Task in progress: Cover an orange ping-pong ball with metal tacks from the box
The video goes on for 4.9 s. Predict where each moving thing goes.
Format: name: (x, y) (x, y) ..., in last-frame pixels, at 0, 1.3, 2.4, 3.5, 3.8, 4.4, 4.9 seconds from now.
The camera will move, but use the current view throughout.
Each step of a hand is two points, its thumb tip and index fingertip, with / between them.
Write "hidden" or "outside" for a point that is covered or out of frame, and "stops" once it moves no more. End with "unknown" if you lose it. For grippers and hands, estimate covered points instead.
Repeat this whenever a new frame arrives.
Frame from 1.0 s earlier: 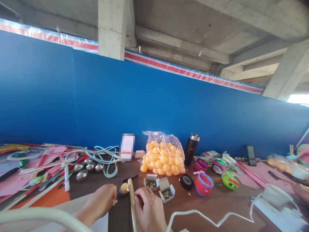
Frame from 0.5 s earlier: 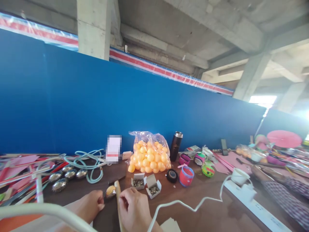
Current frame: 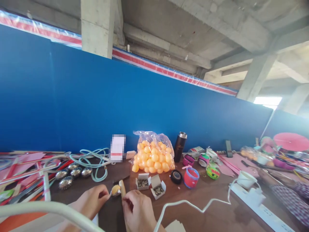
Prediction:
orange ping-pong ball partly covered with metal tacks: (116, 191) (116, 191) (121, 189) (123, 190) stops
left hand: (107, 194)/(107, 201) (128, 191)/(130, 198) (120, 196)/(123, 181) (126, 195)/(127, 183) (126, 196)/(127, 183) stops
right hand: (127, 202)/(122, 202) (129, 191)/(128, 195) (128, 189)/(128, 195) (130, 187)/(129, 193) (130, 188)/(130, 195) stops

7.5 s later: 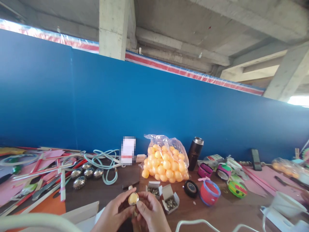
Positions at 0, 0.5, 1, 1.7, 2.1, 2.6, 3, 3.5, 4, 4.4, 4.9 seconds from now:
orange ping-pong ball partly covered with metal tacks: (133, 199) (134, 200) (133, 199) (134, 205) (134, 206) (134, 205) (134, 206) (134, 208) (130, 195) (126, 191) (128, 193)
left hand: (136, 206)/(137, 188) (139, 204)/(138, 192) (138, 204)/(139, 193) (137, 210)/(140, 199) (138, 211)/(141, 201) (138, 209)/(141, 202) (138, 210)/(141, 202) (139, 210)/(142, 206) (134, 198)/(134, 189) (130, 192)/(127, 183) (131, 195)/(129, 187)
right hand: (138, 200)/(137, 197) (139, 201)/(138, 205) (141, 200)/(141, 203) (139, 203)/(139, 206) (139, 204)/(140, 207) (140, 205)/(140, 206) (140, 205)/(141, 207) (137, 204)/(140, 207) (151, 190)/(151, 194) (167, 181)/(165, 183) (179, 199)/(176, 207)

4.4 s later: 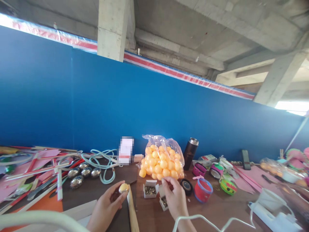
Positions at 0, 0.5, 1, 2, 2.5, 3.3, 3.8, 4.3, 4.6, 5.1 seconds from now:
orange ping-pong ball partly covered with metal tacks: (124, 189) (126, 191) (126, 191) (132, 199) (133, 201) stops
left hand: (128, 190)/(126, 182) (130, 193)/(127, 186) (130, 192)/(128, 186) (134, 200)/(136, 192) (135, 203)/(137, 195) (137, 204)/(138, 199) stops
right hand: (164, 179)/(162, 182) (175, 196)/(172, 204) (171, 200)/(166, 203) (144, 198)/(142, 196) (143, 199)/(145, 200) (140, 200)/(140, 202) (139, 202)/(141, 204) stops

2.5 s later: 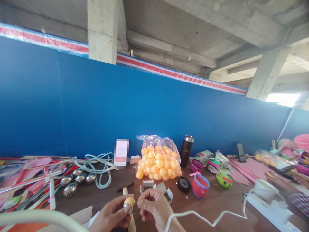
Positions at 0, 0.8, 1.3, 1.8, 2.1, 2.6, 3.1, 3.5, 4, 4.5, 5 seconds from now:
left hand: (130, 205)/(134, 197) (133, 206)/(135, 201) (132, 206)/(136, 201) (133, 206)/(135, 199) (132, 207)/(135, 199) (133, 206)/(136, 199) (134, 206)/(137, 200) (134, 207)/(138, 200) (134, 207)/(139, 199) (133, 208)/(138, 200) (133, 209)/(140, 201)
right hand: (138, 200)/(141, 201) (135, 202)/(136, 204) (134, 203)/(137, 206) (134, 201)/(137, 205) (135, 201)/(137, 205) (134, 203)/(137, 207) (134, 202)/(136, 205) (132, 202)/(135, 204) (132, 203)/(136, 206) (132, 205)/(138, 205) (132, 204)/(137, 203)

